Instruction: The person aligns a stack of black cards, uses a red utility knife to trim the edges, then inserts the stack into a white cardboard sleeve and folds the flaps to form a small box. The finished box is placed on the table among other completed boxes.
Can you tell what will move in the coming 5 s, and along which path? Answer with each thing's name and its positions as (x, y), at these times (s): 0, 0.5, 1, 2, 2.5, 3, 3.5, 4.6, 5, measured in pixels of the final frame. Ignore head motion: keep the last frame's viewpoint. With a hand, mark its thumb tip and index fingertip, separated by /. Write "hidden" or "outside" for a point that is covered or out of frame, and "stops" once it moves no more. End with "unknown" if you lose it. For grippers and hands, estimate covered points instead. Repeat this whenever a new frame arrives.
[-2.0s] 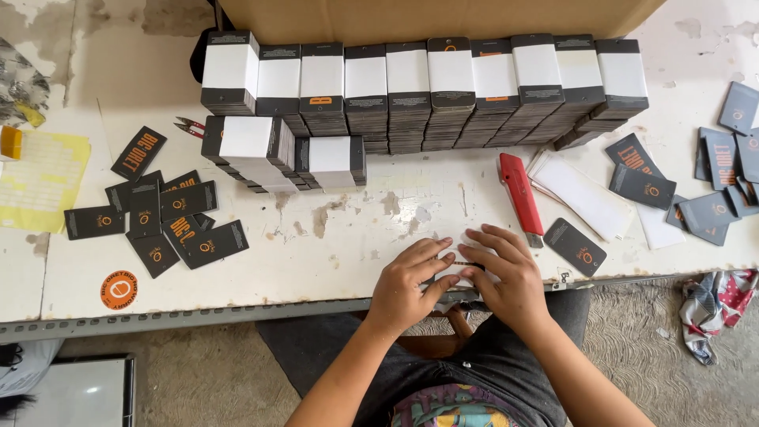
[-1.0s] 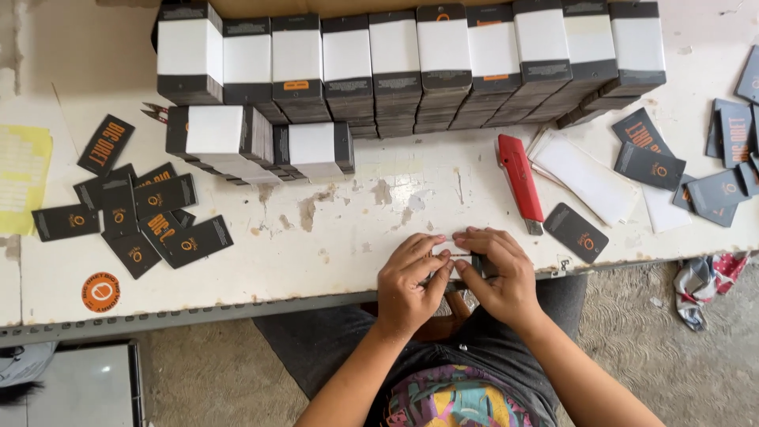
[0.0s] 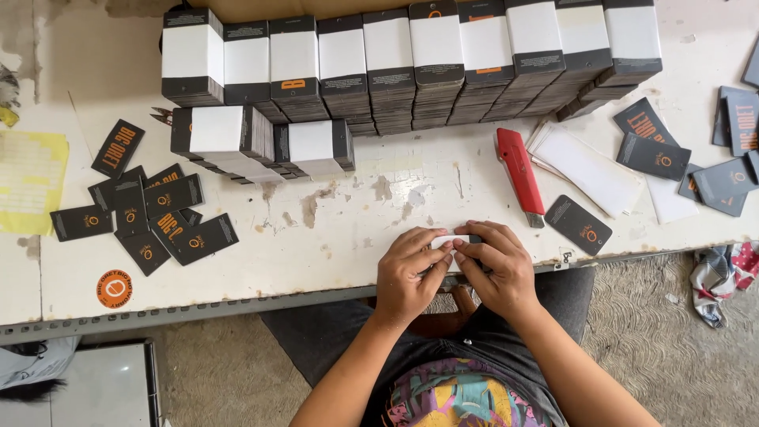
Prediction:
piece of clear tape: hidden hidden hidden hidden hidden hidden (425, 168) (442, 180) (459, 251)
right hand: (457, 252)/(455, 248) (442, 170)/(441, 164) (429, 160)/(428, 156) (432, 151)/(425, 161) (426, 156)/(427, 165) (428, 156)/(430, 155) (430, 157)/(422, 162) (448, 166)/(441, 170) (469, 257)/(478, 255)

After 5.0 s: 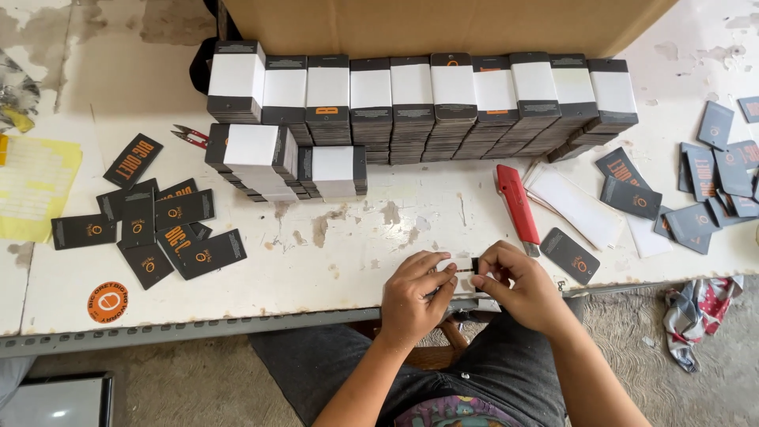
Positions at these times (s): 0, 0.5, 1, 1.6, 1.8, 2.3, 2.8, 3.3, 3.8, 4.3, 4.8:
left hand: (453, 274)/(458, 271) (454, 271)/(457, 271) (456, 272)/(460, 260) (464, 281)/(456, 262) (463, 281)/(455, 261) (463, 282)/(453, 257) (464, 288)/(454, 257) (462, 287)/(460, 273) (456, 293)/(445, 261) stops
right hand: (475, 279)/(483, 278) (463, 272)/(470, 269) (463, 268)/(468, 262) (458, 279)/(467, 256) (455, 273)/(467, 259) (472, 257)/(468, 264) (465, 267)/(467, 258) (472, 242)/(464, 244) (420, 188)/(420, 187) (419, 192)/(418, 193) (425, 192)/(423, 189)

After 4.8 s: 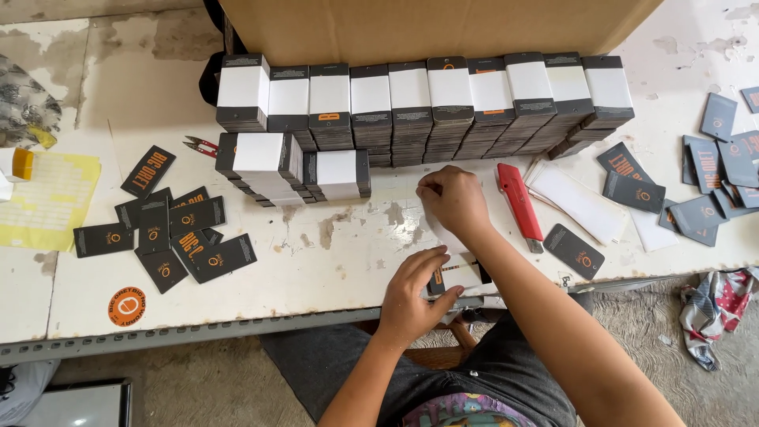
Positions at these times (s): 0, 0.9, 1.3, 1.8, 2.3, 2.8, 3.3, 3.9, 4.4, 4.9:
piece of clear tape: hidden hidden hidden (416, 198) (461, 249) (457, 269) (456, 268) (464, 265) (461, 263) hidden
left hand: (462, 288)/(449, 259) (460, 288)/(450, 260) (461, 289)/(450, 259) (460, 290)/(450, 261) (461, 290)/(444, 255) (464, 290)/(447, 256) (464, 288)/(449, 256) (464, 288)/(464, 262) (465, 286)/(460, 272) (466, 287)/(457, 263)
right hand: (428, 191)/(425, 189) (425, 187)/(424, 184) (420, 187)/(423, 187) (422, 191)/(421, 192) (476, 252)/(471, 255) (463, 267)/(465, 265) (461, 267)/(463, 263) (479, 245)/(477, 237) (473, 252)/(473, 241) (466, 260)/(474, 240)

